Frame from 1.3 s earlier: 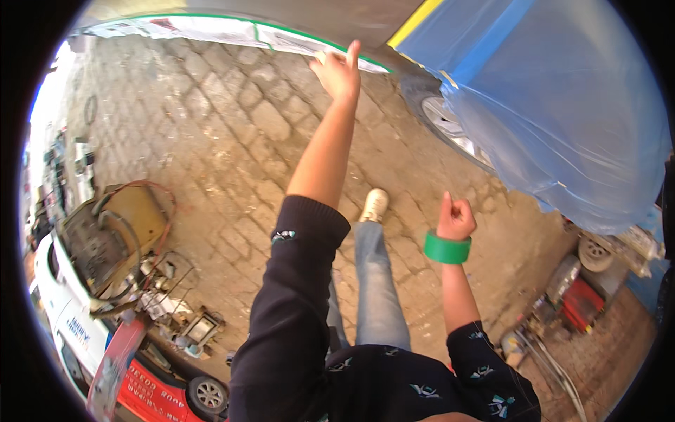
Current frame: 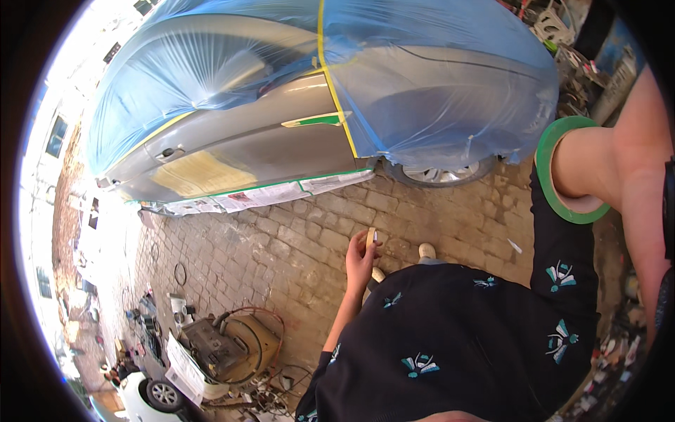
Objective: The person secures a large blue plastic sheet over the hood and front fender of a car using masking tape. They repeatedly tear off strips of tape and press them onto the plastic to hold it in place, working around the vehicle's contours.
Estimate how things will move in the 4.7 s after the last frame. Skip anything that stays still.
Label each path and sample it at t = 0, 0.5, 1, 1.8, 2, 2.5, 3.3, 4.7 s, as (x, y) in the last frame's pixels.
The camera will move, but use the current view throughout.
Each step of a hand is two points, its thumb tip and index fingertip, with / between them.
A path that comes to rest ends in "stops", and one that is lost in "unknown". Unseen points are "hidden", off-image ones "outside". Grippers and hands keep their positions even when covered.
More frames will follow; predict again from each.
small yellow masking tape roll: (372, 237) (371, 262) (378, 249) (376, 260) (359, 263) (303, 271) (225, 234) (130, 243)
left hand: (374, 244)/(368, 231) (373, 266)/(370, 251) (381, 256)/(376, 241) (380, 268)/(371, 257) (365, 269)/(356, 261) (306, 272)/(299, 266) (227, 237)/(227, 232) (130, 245)/(129, 243)

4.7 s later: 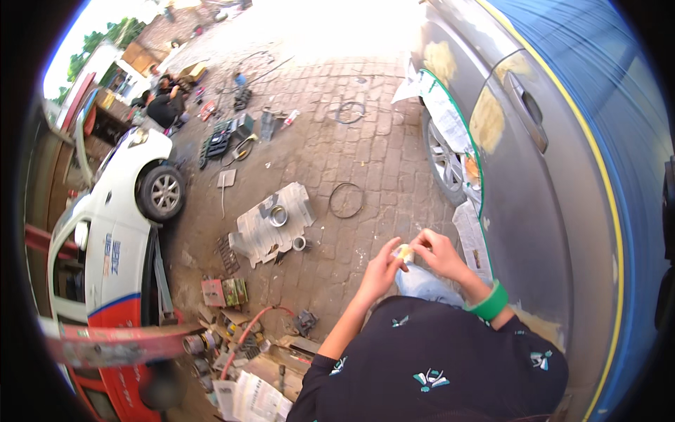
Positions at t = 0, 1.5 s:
small yellow masking tape roll: (405, 253) (356, 15)
left hand: (401, 261)/(399, 240) (354, 18)/(357, 19)
right hand: (415, 246)/(418, 246) (359, 10)/(363, 12)

